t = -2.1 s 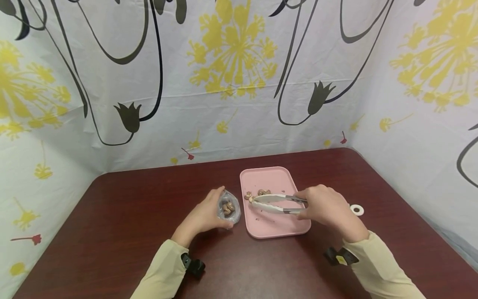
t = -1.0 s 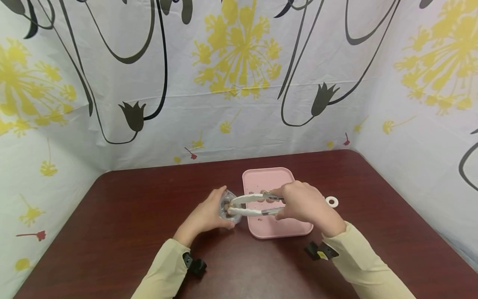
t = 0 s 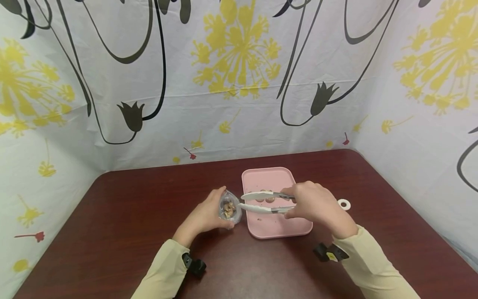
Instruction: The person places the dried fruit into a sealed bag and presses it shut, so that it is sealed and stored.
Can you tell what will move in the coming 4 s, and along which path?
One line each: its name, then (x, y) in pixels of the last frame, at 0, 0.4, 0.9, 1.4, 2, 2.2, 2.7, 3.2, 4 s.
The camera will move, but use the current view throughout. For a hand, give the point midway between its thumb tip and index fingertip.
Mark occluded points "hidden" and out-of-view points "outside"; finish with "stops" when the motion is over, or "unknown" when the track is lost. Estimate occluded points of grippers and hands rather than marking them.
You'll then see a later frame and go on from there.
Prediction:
white and steel tongs: (273, 203) (281, 202) (291, 202) (299, 201) (301, 202) stops
right hand: (287, 207) (296, 206) (307, 205) (313, 208) (317, 210) (314, 209) (313, 209) (314, 210) (320, 212)

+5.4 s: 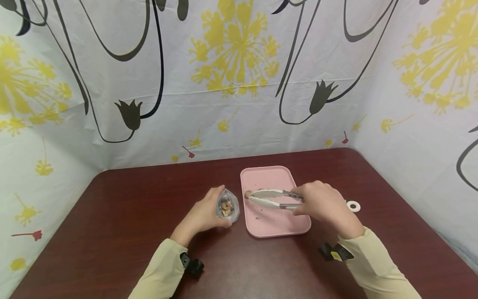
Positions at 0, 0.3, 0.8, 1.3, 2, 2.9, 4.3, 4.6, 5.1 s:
white and steel tongs: (282, 199) (272, 199) (257, 199) (256, 200) (263, 199) (280, 196) (295, 195) stops
dried fruit slice: (248, 194) (239, 193) (225, 197) (224, 201) hidden hidden hidden hidden hidden
right hand: (297, 206) (290, 207) (275, 209) (269, 209) (280, 207) (297, 205) (309, 205) stops

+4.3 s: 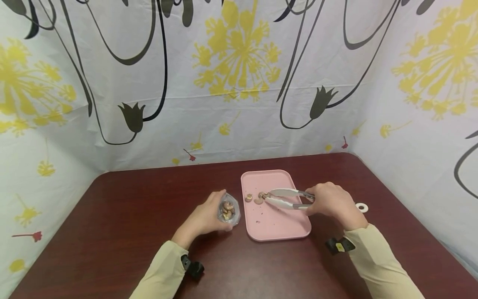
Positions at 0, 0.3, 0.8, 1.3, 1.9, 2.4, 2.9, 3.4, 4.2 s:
white and steel tongs: (296, 199) (296, 203) (296, 202) (294, 203) (293, 204) (292, 204) (292, 201) (286, 200) (266, 205)
dried fruit slice: (266, 196) (266, 196) (264, 198) (264, 199) (263, 200) (262, 200) (260, 197) (252, 196) (232, 204)
right hand: (310, 209) (313, 212) (312, 211) (309, 211) (309, 211) (308, 212) (310, 209) (299, 205) (283, 213)

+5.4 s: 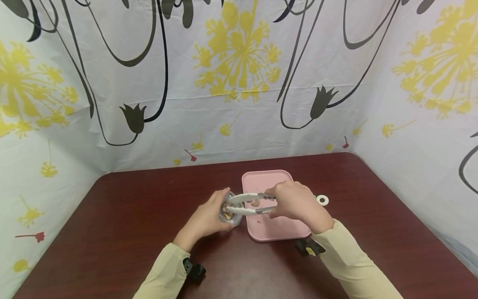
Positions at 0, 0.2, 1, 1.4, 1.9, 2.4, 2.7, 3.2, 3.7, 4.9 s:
white and steel tongs: (257, 203) (259, 202) (271, 198) (280, 197) (288, 197) (290, 198) (290, 198) (289, 198) (288, 196) (267, 206)
dried fruit slice: (261, 196) (261, 196) (261, 196) (261, 196) (261, 196) (261, 196) (260, 195) (260, 195) (257, 194) (232, 207)
right hand: (274, 212) (277, 211) (290, 207) (295, 204) (301, 202) (307, 206) (306, 206) (305, 205) (303, 203) (285, 215)

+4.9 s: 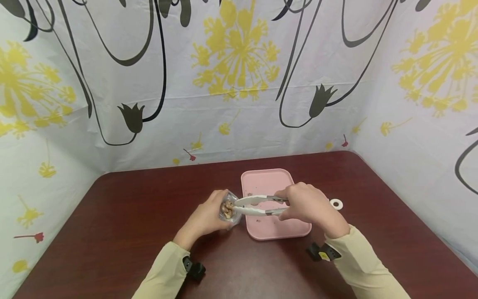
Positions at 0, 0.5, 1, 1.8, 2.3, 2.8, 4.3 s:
white and steel tongs: (267, 205) (271, 202) (280, 199) (285, 200) (283, 202) (282, 203) (272, 200)
dried fruit slice: (254, 202) (254, 202) (254, 202) (254, 202) (255, 201) (256, 200) (242, 198)
right hand: (285, 214) (287, 209) (294, 205) (300, 204) (300, 210) (299, 210) (291, 209)

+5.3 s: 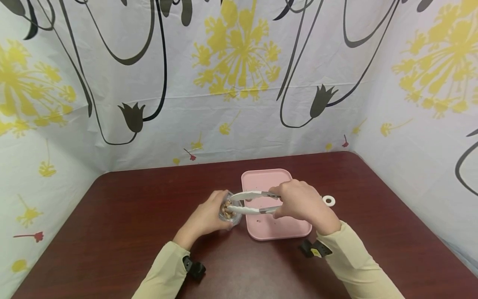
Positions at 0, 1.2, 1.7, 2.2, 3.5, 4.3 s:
white and steel tongs: (261, 202) (278, 198) (280, 198) (277, 197) (276, 195) (267, 198)
dried fruit slice: (249, 197) (249, 197) (249, 197) (250, 196) (251, 194) (238, 198)
right hand: (278, 210) (294, 206) (295, 205) (292, 202) (291, 202) (283, 206)

